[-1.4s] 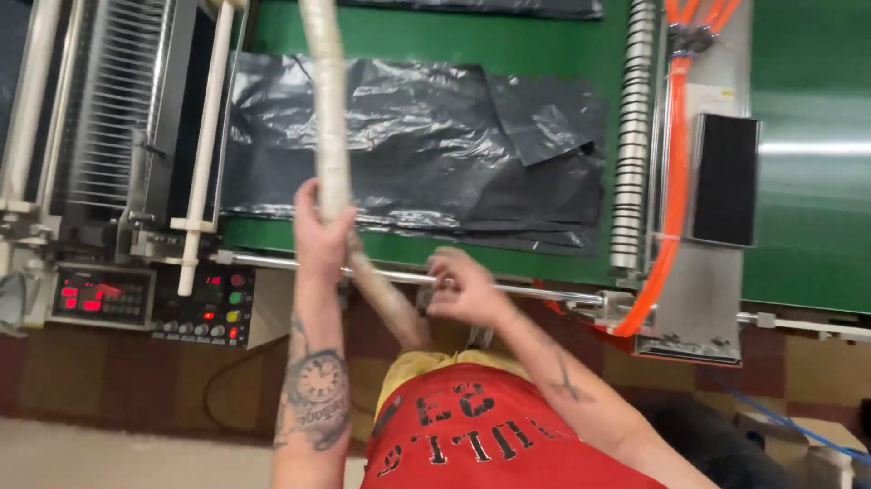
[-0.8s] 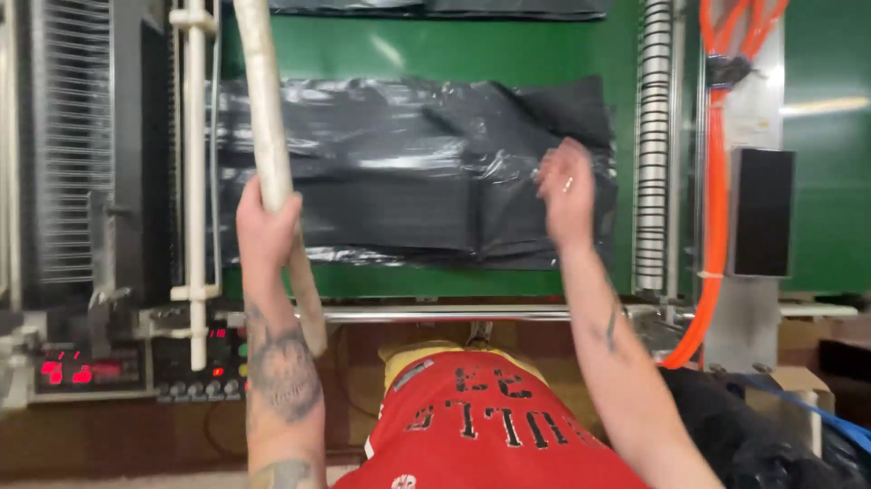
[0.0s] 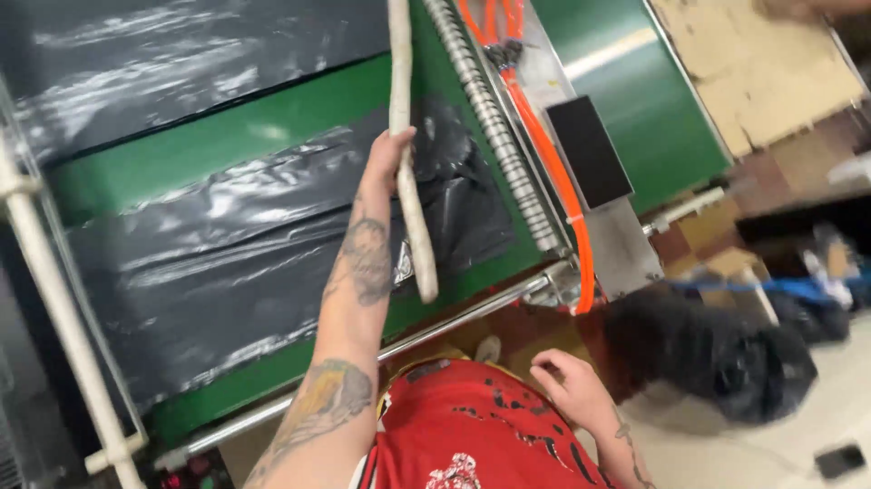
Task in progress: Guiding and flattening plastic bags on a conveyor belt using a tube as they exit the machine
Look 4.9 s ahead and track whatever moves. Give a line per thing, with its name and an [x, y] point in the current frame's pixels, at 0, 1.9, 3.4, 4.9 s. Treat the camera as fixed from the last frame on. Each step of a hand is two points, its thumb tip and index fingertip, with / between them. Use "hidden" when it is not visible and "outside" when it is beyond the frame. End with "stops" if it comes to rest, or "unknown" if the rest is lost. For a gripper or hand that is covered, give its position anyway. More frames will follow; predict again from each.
long bent white tube: [400, 125] [275, 299] [349, 126] [323, 311]
left hand: [413, 131]/[409, 137] [305, 335]/[263, 320] [364, 139]/[343, 134] [361, 363]/[322, 354]

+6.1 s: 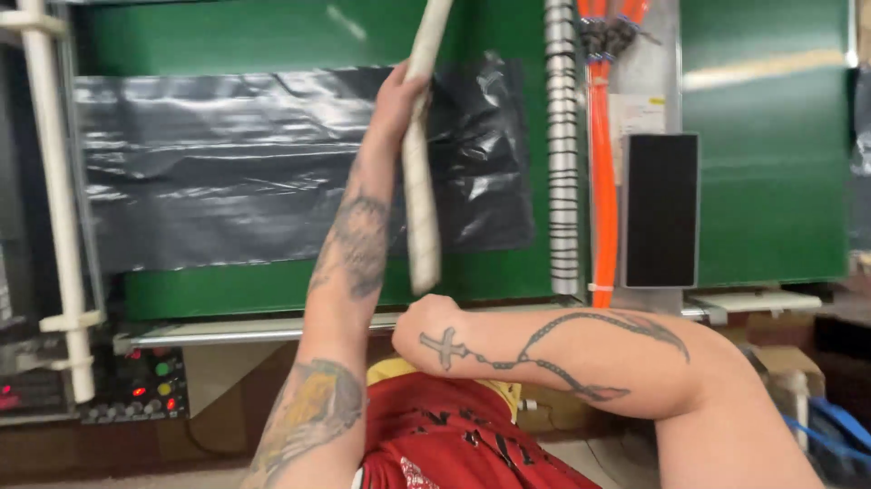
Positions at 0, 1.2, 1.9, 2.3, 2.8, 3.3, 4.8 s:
long bent white tube: [416, 84] [318, 93] [347, 223] [134, 241] [199, 116] [431, 91] [465, 77]
left hand: [435, 86]/[421, 65] [332, 106]/[302, 83] [333, 294]/[315, 253] [187, 302]/[136, 286] [233, 146]/[188, 121] [448, 96]/[437, 76] [473, 90]/[453, 57]
right hand: [417, 348]/[422, 347] [407, 350]/[409, 345] [417, 360]/[416, 346] [414, 383]/[411, 352] [415, 368]/[415, 346] [425, 370]/[430, 361] [433, 361]/[434, 360]

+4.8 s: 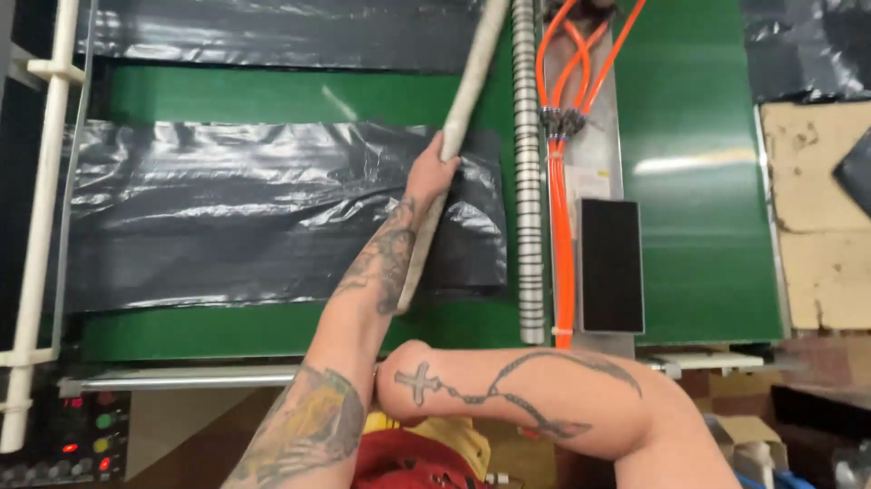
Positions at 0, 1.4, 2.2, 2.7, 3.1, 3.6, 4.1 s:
long bent white tube: [450, 144] [308, 143] [217, 259] [65, 239] [331, 152] [387, 177] [151, 288]
left hand: [457, 155]/[440, 127] [319, 157]/[292, 136] [239, 344]/[201, 314] [122, 311]/[65, 295] [348, 164]/[320, 141] [390, 190]/[385, 168] [191, 357]/[147, 338]
right hand: [413, 393]/[413, 394] [404, 392]/[405, 390] [436, 400]/[430, 391] [417, 392]/[408, 382] [411, 399]/[410, 393] [417, 415]/[412, 398] [415, 412]/[412, 405]

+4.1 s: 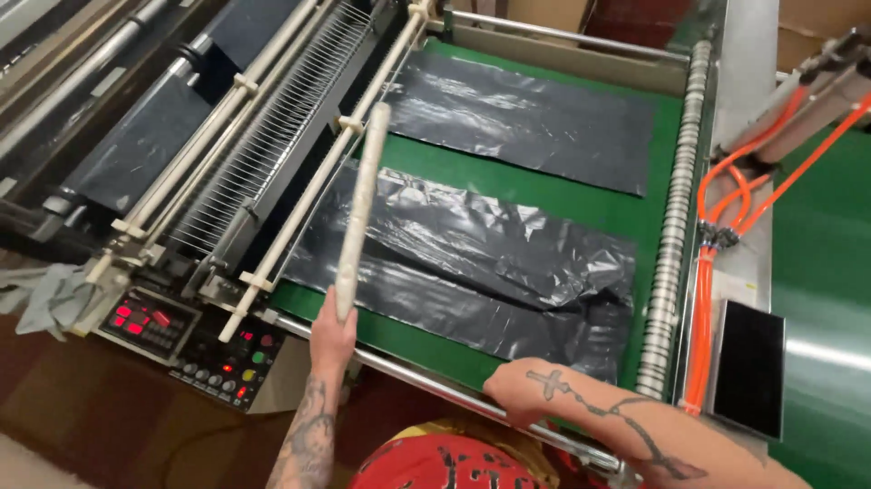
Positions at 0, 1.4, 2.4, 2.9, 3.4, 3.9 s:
long bent white tube: [352, 251] [414, 253] [548, 217] [532, 220] [349, 245] [418, 178]
left hand: [353, 309]/[332, 284] [407, 321]/[390, 288] [555, 230]/[546, 210] [517, 254]/[514, 225] [352, 304]/[332, 280] [426, 203]/[411, 181]
right hand: [513, 408]/[510, 406] [511, 414]/[516, 405] [502, 392]/[494, 405] [488, 385]/[498, 392] [476, 409]/[492, 391] [493, 401]/[499, 393]

